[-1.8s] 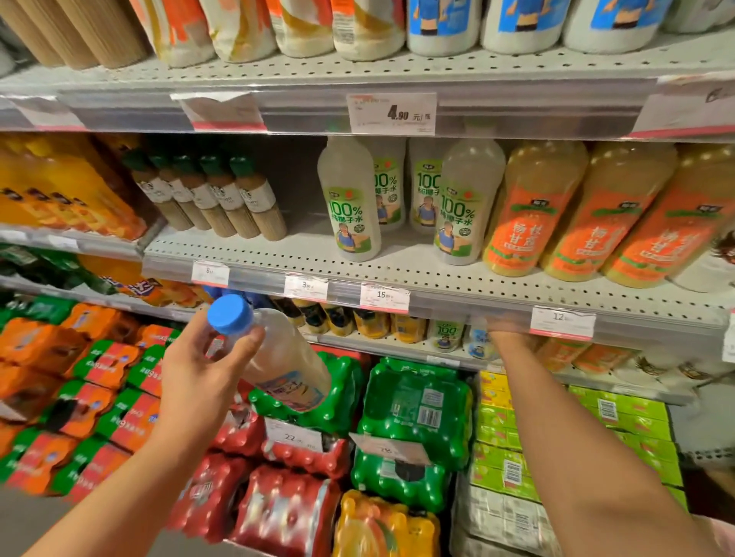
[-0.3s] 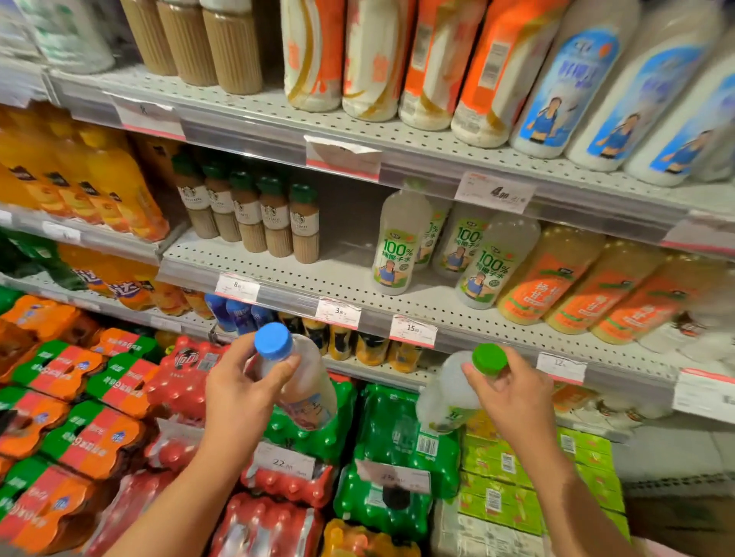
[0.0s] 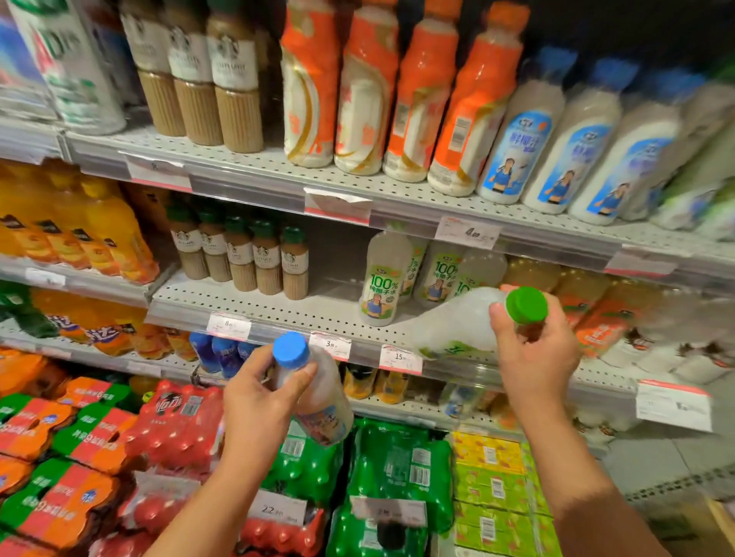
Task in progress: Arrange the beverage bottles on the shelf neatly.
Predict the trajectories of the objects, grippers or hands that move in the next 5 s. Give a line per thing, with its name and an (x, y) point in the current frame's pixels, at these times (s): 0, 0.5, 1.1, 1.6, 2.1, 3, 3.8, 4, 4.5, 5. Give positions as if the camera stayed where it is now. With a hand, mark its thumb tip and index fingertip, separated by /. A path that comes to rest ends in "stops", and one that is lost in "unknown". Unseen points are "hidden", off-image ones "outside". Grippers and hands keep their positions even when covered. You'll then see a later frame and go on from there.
white drink bottle with blue cap: (314, 393) (301, 385) (325, 384) (393, 397) (439, 426) (448, 395) (445, 394) (444, 394) (443, 393) hidden
coconut water bottle with green cap: (465, 323) (441, 310) (423, 290) stops
left hand: (316, 367)/(300, 348) (301, 360)/(290, 340) (329, 355)/(315, 330) (407, 373)/(383, 364) (440, 427)/(431, 397) (345, 374)/(334, 332) (343, 372)/(334, 331) (343, 372)/(333, 330) (341, 371)/(331, 331) (198, 295)/(183, 261)
right hand: (498, 306)/(512, 302) (449, 262)/(466, 273) (433, 248)/(444, 253) (368, 428)/(417, 380) (413, 424)/(439, 412) (426, 398)/(461, 393) (443, 388)/(440, 390) (435, 395)/(431, 400) (400, 431)/(406, 411) (261, 248)/(264, 199)

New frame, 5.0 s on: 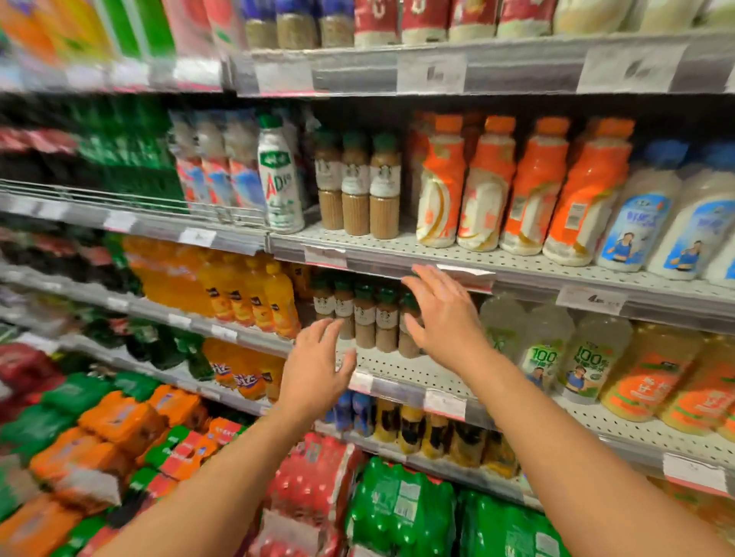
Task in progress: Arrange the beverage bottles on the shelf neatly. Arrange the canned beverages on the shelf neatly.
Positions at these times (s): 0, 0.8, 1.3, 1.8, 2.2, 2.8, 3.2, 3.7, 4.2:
left hand: (353, 350)/(340, 323) (186, 237)/(171, 200) (170, 233)/(165, 202) (165, 230)/(164, 199) (96, 238)/(96, 210) (59, 234)/(71, 213) (39, 233)/(52, 212) outside outside
right hand: (405, 313)/(407, 275) (339, 285)/(368, 247) (324, 268)/(354, 246) (193, 256)/(201, 223) (203, 269)/(211, 234) (145, 257)/(159, 228) (102, 256)/(115, 228) outside outside

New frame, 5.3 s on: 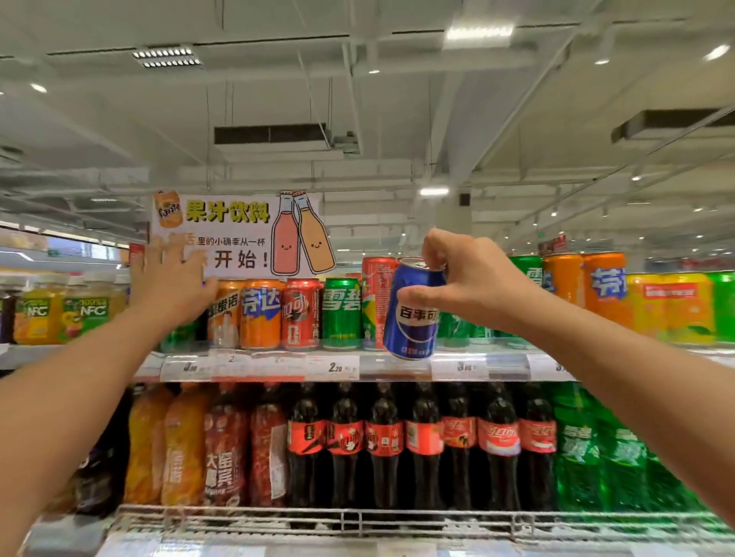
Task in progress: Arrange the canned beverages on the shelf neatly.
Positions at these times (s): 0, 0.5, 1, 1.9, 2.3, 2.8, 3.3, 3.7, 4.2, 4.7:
blue Pepsi can: (413, 310) (389, 323) (275, 309) (178, 313) (182, 314) (187, 314) (192, 314) stops
tall green Sprite can: (181, 333) (187, 310) (136, 294) outside outside (231, 363) (505, 346) (529, 299) (493, 283) (489, 299)
left hand: (214, 275)/(198, 248) (201, 280)/(188, 259) (147, 267)/(119, 236) outside (5, 346)/outside (256, 318)/(223, 268) (521, 279)/(484, 253) (447, 397)/(414, 368) (437, 399)/(414, 371) (434, 398)/(413, 368)
right hand: (399, 294)/(436, 271) (375, 307)/(408, 288) (258, 290)/(292, 272) (139, 301)/(186, 276) (162, 292)/(184, 274) (253, 347)/(244, 300) (492, 329)/(491, 265) (527, 285)/(516, 234) (487, 263)/(476, 226) (483, 288)/(482, 250)

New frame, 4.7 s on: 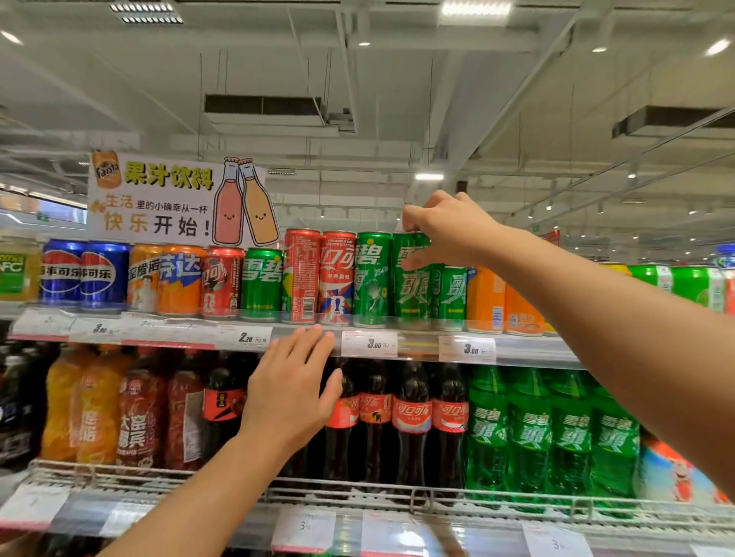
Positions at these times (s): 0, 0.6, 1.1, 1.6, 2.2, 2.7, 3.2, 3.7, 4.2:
left hand: (335, 372)/(326, 343) (336, 371)/(326, 342) (337, 370)/(325, 343) (338, 371)/(327, 339) (317, 518)/(307, 471) outside/(191, 543) outside/(185, 527) stops
right hand: (401, 266)/(408, 228) (437, 251)/(444, 240) (424, 247)/(450, 243) (445, 263)/(453, 225) outside/(470, 515) outside/(470, 546) outside outside (351, 543)/outside

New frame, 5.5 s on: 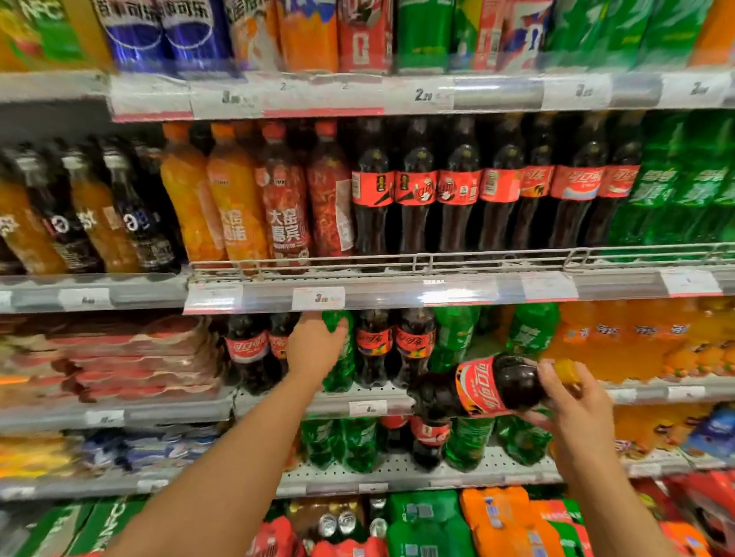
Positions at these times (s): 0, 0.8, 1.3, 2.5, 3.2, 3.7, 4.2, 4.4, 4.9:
Coca-Cola bottle with yellow cap: (488, 386) (363, 359) (331, 353) stops
green Sprite bottle with yellow cap: (336, 350) (264, 395) (226, 450) (469, 392) (499, 361) (494, 344) (495, 339) stops
left hand: (343, 319)/(320, 313) (255, 357)/(247, 357) (217, 403)/(217, 406) (468, 357)/(452, 332) (336, 335)/(312, 299) (337, 336)/(315, 298) (338, 336)/(316, 294) (338, 334)/(316, 295) (137, 342)/(147, 313)
right hand: (540, 367)/(540, 374) (362, 349)/(361, 331) (317, 324)/(335, 330) (458, 394)/(492, 356) (486, 335)/(529, 321) (477, 335)/(510, 352) (491, 344)/(520, 349) (448, 377)/(451, 357) (257, 354)/(265, 300)

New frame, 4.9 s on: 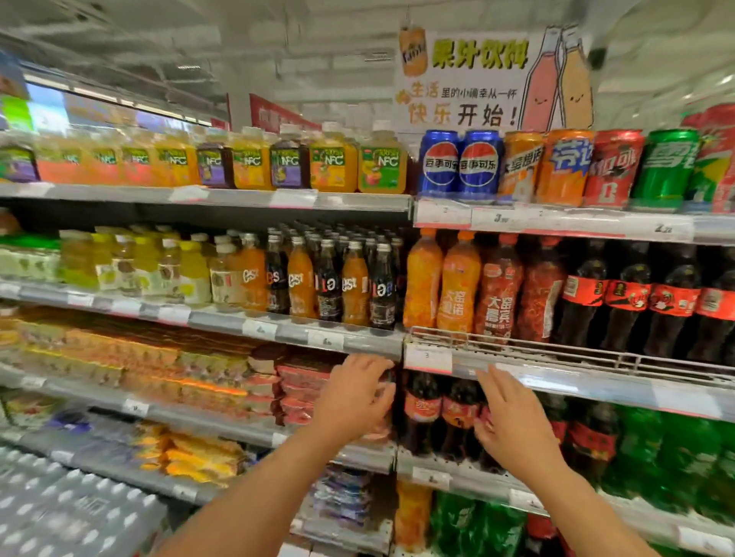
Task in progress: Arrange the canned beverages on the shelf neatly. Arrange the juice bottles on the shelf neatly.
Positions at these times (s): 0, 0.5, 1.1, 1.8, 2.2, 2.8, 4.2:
orange est soda glass bottle: (355, 286) (355, 286) (355, 286) (347, 290) (339, 282) (289, 276) (270, 279)
dark est cola glass bottle: (277, 277) (277, 277) (277, 277) (277, 277) (277, 277) (261, 270) (208, 301)
left hand: (394, 384)/(392, 362) (264, 363)/(258, 333) (251, 364)/(255, 333) (247, 334)/(257, 325) (273, 249)/(271, 223) (259, 236)/(258, 222) (210, 255)/(208, 247)
right hand: (474, 416)/(481, 370) (440, 381)/(449, 363) (340, 262)/(352, 236) (330, 257)/(348, 249) (325, 230)/(341, 234) (280, 222)/(284, 222) (255, 245)/(272, 224)

